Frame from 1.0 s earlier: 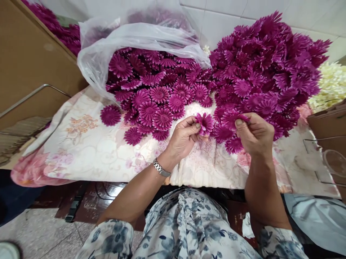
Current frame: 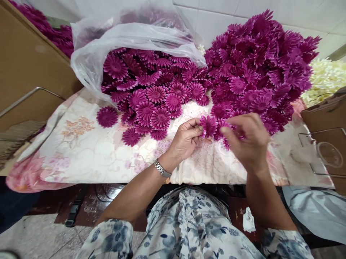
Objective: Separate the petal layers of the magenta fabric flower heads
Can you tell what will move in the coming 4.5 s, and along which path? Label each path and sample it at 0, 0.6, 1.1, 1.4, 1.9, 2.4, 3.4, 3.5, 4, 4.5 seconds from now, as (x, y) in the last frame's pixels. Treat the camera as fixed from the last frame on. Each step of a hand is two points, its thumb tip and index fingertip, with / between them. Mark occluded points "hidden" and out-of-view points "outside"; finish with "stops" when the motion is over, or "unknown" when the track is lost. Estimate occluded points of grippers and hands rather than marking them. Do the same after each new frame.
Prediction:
magenta fabric flower head (stack of petal layers): (208, 126) (211, 130) (211, 132) (209, 130) (201, 123) (201, 123) (216, 142) (217, 140) (218, 143) (220, 143)
magenta fabric petal layer: hidden hidden hidden (221, 129) (232, 134) (227, 137) hidden hidden hidden hidden
left hand: (207, 129)/(205, 125) (218, 134)/(213, 140) (216, 132)/(210, 140) (210, 128)/(208, 135) (199, 119)/(198, 123) (200, 120)/(199, 124) (217, 142)/(217, 143) (215, 138)/(213, 143) (218, 140)/(216, 142) (222, 143)/(218, 143)
right hand: (224, 127)/(227, 120) (212, 133)/(216, 134) (219, 130)/(211, 127) (224, 128)/(219, 120) (235, 126)/(227, 124) (228, 138)/(224, 126) (220, 148)/(219, 125) (220, 148)/(218, 125) (218, 141)/(218, 142) (217, 143)/(224, 151)

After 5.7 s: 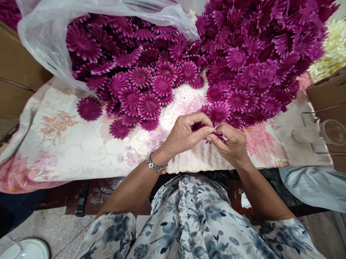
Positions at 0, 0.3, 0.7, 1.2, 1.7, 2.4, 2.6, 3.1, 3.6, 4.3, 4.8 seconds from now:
magenta fabric flower head (stack of petal layers): (215, 135) (216, 134) (214, 134) (216, 127) (212, 128) (212, 128) (213, 130) (211, 124) (202, 126) (228, 111) (195, 112)
magenta fabric petal layer: hidden hidden hidden hidden hidden hidden hidden (218, 120) (258, 108) hidden hidden
left hand: (215, 128)/(213, 131) (215, 132)/(214, 131) (213, 128)/(211, 131) (214, 127)/(213, 132) (212, 127)/(212, 129) (206, 126)/(210, 130) (208, 127)/(212, 132) (204, 129)/(207, 133) (201, 124)/(201, 126) (220, 112)/(224, 112) (192, 105)/(196, 107)
right hand: (206, 135)/(217, 141) (213, 132)/(218, 138) (217, 132)/(214, 129) (214, 128)/(213, 125) (215, 131)/(210, 123) (209, 131)/(211, 123) (217, 125)/(214, 126) (226, 119)/(223, 122) (266, 106)/(264, 109) (236, 113)/(233, 103) (214, 119)/(205, 106)

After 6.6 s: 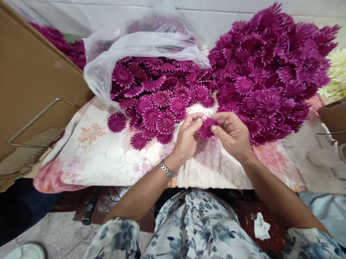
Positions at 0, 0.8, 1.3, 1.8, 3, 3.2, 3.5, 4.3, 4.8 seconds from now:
left hand: (204, 120)/(206, 117) (215, 128)/(209, 122) (215, 128)/(207, 121) (210, 126)/(208, 124) (214, 128)/(214, 124) (211, 127)/(210, 124) (202, 121)/(202, 121) (215, 127)/(214, 130) (214, 132)/(213, 132)
right hand: (213, 128)/(213, 118) (330, 160)/(338, 155) (324, 161)/(325, 159) (270, 152)/(267, 140) (213, 127)/(213, 130) (215, 125)/(215, 128) (236, 118)/(233, 119) (216, 129)/(215, 131) (218, 129)/(214, 130)

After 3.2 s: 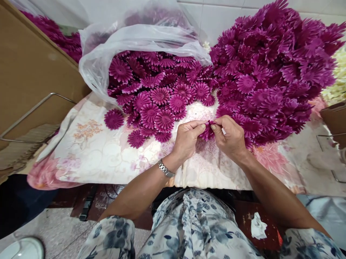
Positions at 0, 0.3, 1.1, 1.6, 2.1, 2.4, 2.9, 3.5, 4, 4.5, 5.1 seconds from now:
magenta fabric flower head (stack of petal layers): (208, 131) (201, 125) (210, 130) (211, 131) (217, 133) (218, 134) (210, 125) (213, 130) (212, 131) (212, 133) (203, 128)
left hand: (209, 126)/(209, 123) (201, 120)/(200, 120) (214, 126)/(212, 130) (212, 132)/(211, 132) (219, 130)/(216, 131) (219, 131)/(217, 132) (210, 128)/(211, 132) (212, 129)/(216, 132) (211, 128)/(208, 134) (209, 129)/(205, 132) (200, 126)/(198, 127)
right hand: (214, 125)/(213, 128) (236, 117)/(233, 119) (214, 128)/(214, 131) (216, 129)/(213, 129) (222, 128)/(217, 129) (221, 128)/(217, 130) (212, 130)/(215, 130) (217, 130)/(217, 130) (218, 129)/(217, 130) (223, 129)/(221, 133) (227, 121)/(224, 126)

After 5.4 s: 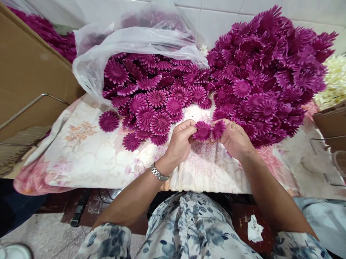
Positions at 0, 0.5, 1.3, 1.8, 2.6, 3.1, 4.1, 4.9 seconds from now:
magenta fabric flower head (stack of petal layers): (202, 131) (192, 129) (200, 140) (197, 132) (204, 135) (205, 137) (199, 138) (208, 129)
magenta fabric petal layer: (218, 130) (221, 123) hidden hidden hidden hidden hidden hidden
left hand: (199, 131)/(196, 133) (191, 128)/(188, 131) (203, 126)/(208, 129) (202, 124)/(197, 127) (206, 129)/(203, 130) (208, 130)/(205, 131) (201, 123)/(207, 120) (208, 131)/(206, 134)
right hand: (227, 122)/(218, 128) (218, 126)/(219, 133) (205, 134)/(215, 147) (211, 139)/(225, 145) (234, 122)/(238, 124) (236, 124)/(239, 119) (205, 137)/(207, 134) (212, 133)/(212, 129)

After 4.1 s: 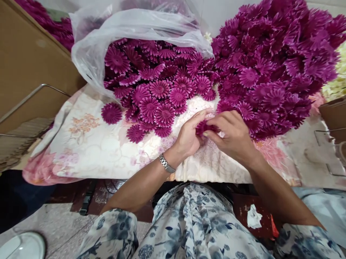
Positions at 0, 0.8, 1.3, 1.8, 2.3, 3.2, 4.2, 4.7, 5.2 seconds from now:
magenta fabric flower head (stack of petal layers): (204, 129) (214, 119) (216, 120) (218, 123) (222, 125) (219, 124) (210, 118) (212, 115) (222, 126)
magenta fabric petal layer: hidden hidden hidden hidden hidden hidden (218, 123) (277, 97) hidden
left hand: (207, 113)/(213, 111) (214, 121)/(212, 124) (213, 121)/(213, 121) (211, 124)/(213, 125) (216, 125)/(217, 124) (216, 122)/(211, 122) (208, 113)/(198, 116) (209, 114)/(201, 115) (219, 128)/(213, 127)
right hand: (210, 128)/(212, 124) (219, 123)/(218, 119) (215, 127)/(226, 105) (217, 126)/(220, 116) (217, 128)/(219, 129) (211, 134)/(212, 128) (217, 128)/(223, 130) (270, 108)/(279, 93) (218, 132)/(222, 129)

